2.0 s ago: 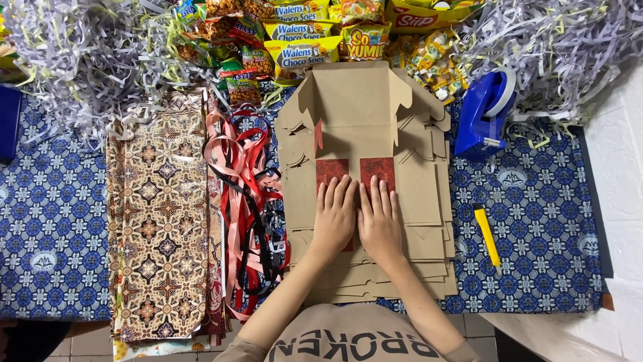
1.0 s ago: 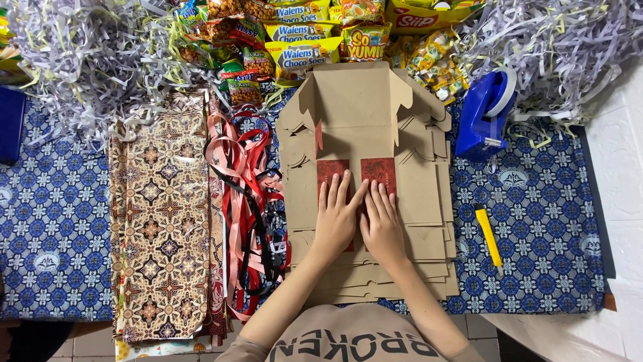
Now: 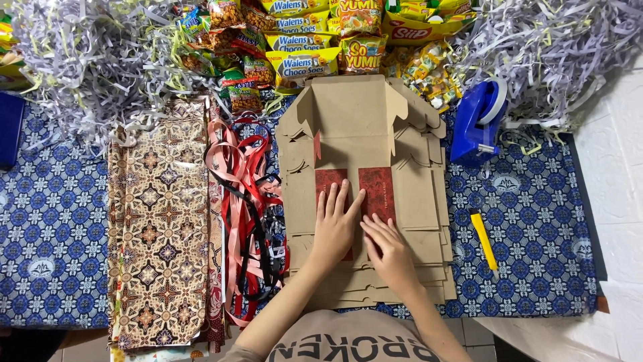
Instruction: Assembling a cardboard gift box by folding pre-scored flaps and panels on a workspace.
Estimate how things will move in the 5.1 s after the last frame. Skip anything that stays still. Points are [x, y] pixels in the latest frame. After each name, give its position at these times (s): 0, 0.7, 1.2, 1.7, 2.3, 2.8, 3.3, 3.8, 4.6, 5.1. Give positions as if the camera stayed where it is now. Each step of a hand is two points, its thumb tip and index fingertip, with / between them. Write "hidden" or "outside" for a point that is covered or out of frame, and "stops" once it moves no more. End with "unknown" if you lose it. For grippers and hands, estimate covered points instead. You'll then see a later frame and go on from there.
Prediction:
left hand: [352, 216]/[365, 192] [349, 240]/[365, 215] [350, 241]/[365, 215] [352, 239]/[364, 214] [299, 152]/[299, 134] [344, 148]/[336, 127] [350, 154]/[338, 130] stops
right hand: [364, 240]/[359, 224] [417, 138]/[420, 122] [372, 141]/[373, 121] [356, 150]/[367, 127] stops

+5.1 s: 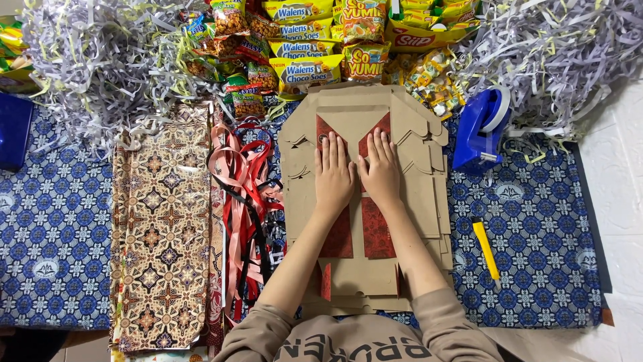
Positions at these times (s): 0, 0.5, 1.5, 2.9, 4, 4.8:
left hand: [353, 164]/[340, 138] [342, 163]/[339, 142] [340, 175]/[327, 144] [314, 159]/[307, 145] [345, 169]/[336, 145] [345, 168]/[336, 145]
right hand: [359, 158]/[368, 136] [359, 157]/[368, 136] [365, 155]/[373, 135] [381, 134]/[393, 130] [361, 170]/[367, 150] [362, 171]/[367, 151]

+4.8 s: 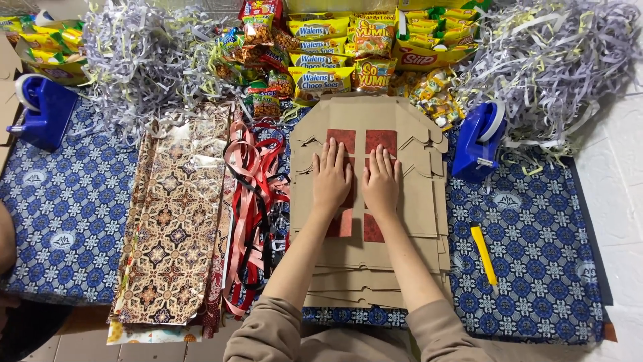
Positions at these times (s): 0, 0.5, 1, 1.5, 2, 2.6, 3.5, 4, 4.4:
red and brown cardboard gift box blank: [359, 185] [359, 185] [359, 185] [359, 185] [359, 185] [359, 183] [357, 182] [357, 181] [357, 169]
left hand: [350, 166]/[343, 144] [350, 165]/[343, 144] [350, 166]/[344, 144] [349, 165]/[343, 143] [349, 166]/[342, 143] [329, 169]/[340, 158] [355, 187]/[348, 163] [356, 197]/[350, 175] [357, 196]/[352, 172]
right hand: [365, 170]/[371, 152] [365, 170]/[372, 151] [365, 170]/[372, 151] [365, 170]/[372, 151] [365, 170]/[371, 151] [365, 169]/[371, 149] [362, 192]/[365, 172] [361, 197]/[365, 176] [362, 183]/[365, 162]

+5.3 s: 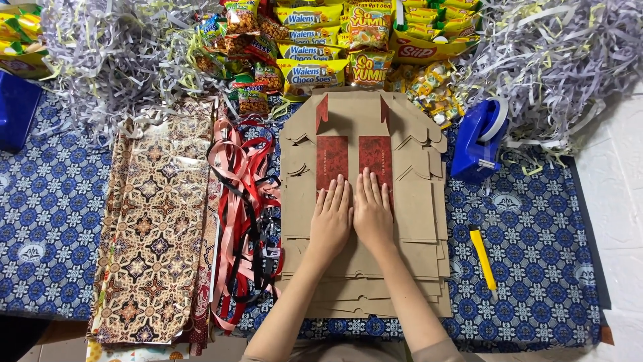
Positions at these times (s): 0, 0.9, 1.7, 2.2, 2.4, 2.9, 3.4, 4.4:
left hand: [353, 210]/[348, 183] [360, 178]/[357, 152] [362, 178]/[360, 153] [304, 135]/[307, 122] [339, 120]/[338, 105] [362, 139]/[368, 115] [361, 141]/[368, 118] unknown
right hand: [355, 199]/[359, 176] [364, 213]/[360, 188] [370, 143]/[380, 126] [368, 145]/[380, 127] [369, 145]/[380, 127] [368, 143]/[378, 125] [368, 147]/[377, 127] [362, 180]/[368, 159]

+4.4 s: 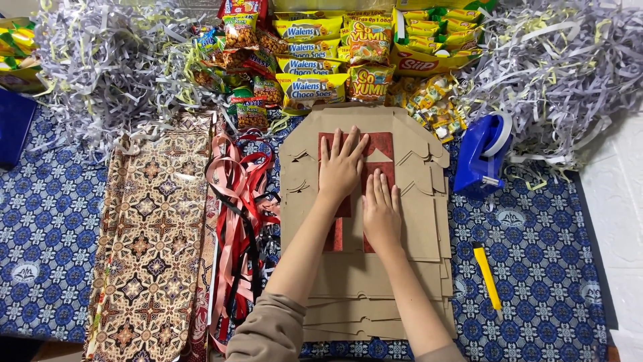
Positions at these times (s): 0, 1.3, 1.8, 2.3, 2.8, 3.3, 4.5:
red and brown cardboard gift box blank: [356, 192] [355, 177] [355, 176] [354, 176] [349, 174] [353, 175] [356, 188]
right hand: [363, 197]/[369, 176] [359, 188]/[366, 167] [357, 198]/[363, 176] [358, 198]/[363, 176] [359, 199]/[363, 177] [364, 197]/[361, 179] [391, 217]/[395, 198]

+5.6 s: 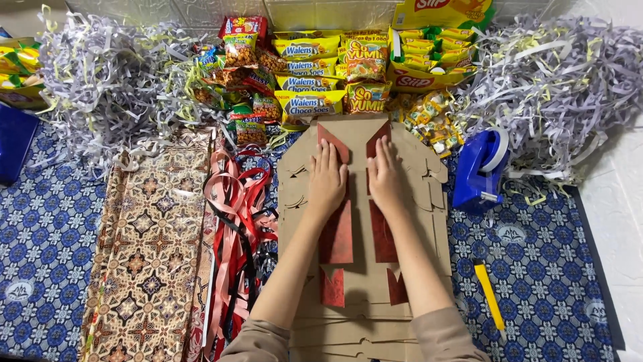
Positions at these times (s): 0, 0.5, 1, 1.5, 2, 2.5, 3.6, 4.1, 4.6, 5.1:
right hand: [370, 159]/[378, 140] [363, 166]/[371, 146] [363, 167]/[372, 146] [364, 168]/[371, 147] [363, 167]/[372, 147] [363, 167]/[371, 147] [364, 167]/[371, 147] [364, 168]/[371, 148] [364, 170]/[370, 150] [379, 176]/[373, 162]

